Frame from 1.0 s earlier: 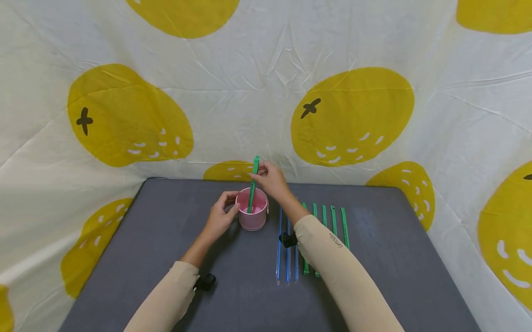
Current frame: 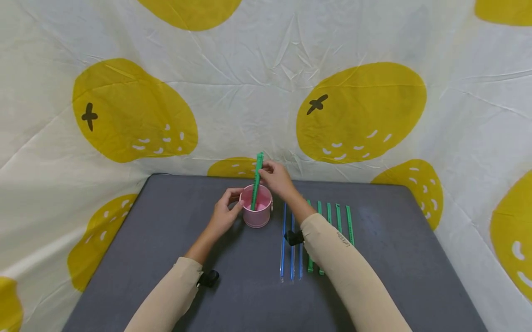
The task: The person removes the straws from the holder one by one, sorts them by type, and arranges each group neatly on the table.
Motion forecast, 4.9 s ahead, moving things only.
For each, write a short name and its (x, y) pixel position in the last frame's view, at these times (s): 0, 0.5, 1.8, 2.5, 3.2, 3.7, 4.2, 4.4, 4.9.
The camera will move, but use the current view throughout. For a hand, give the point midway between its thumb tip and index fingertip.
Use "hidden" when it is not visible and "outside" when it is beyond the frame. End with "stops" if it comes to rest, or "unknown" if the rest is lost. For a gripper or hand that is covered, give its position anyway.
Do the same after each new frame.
green wrapped straw: (256, 182) (255, 184) (289, 154) (329, 178) (356, 215) (362, 237) (363, 240) stops
right hand: (262, 169) (265, 167) (300, 133) (337, 157) (361, 192) (364, 213) (365, 219) stops

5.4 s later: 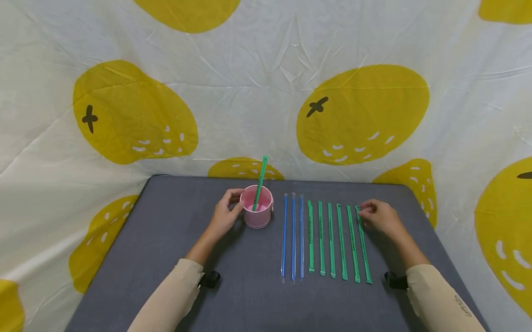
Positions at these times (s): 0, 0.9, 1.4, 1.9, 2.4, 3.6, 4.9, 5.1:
green wrapped straw: (260, 184) (260, 184) (260, 184) (261, 183) (261, 182) (305, 163) (370, 224) (372, 232)
right hand: (366, 210) (301, 178) (275, 171) (266, 172) (264, 172) (314, 143) (374, 199) (375, 207)

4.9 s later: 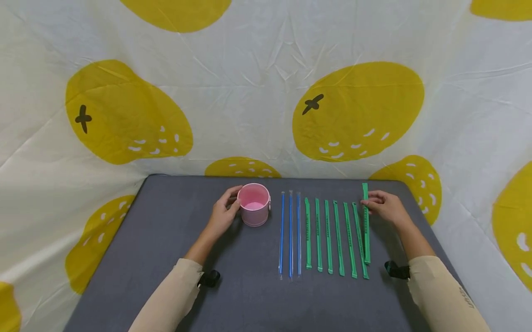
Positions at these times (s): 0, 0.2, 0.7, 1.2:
green wrapped straw: (367, 223) (368, 231) (370, 238) (369, 242)
right hand: (371, 198) (372, 206) (373, 215) (372, 218)

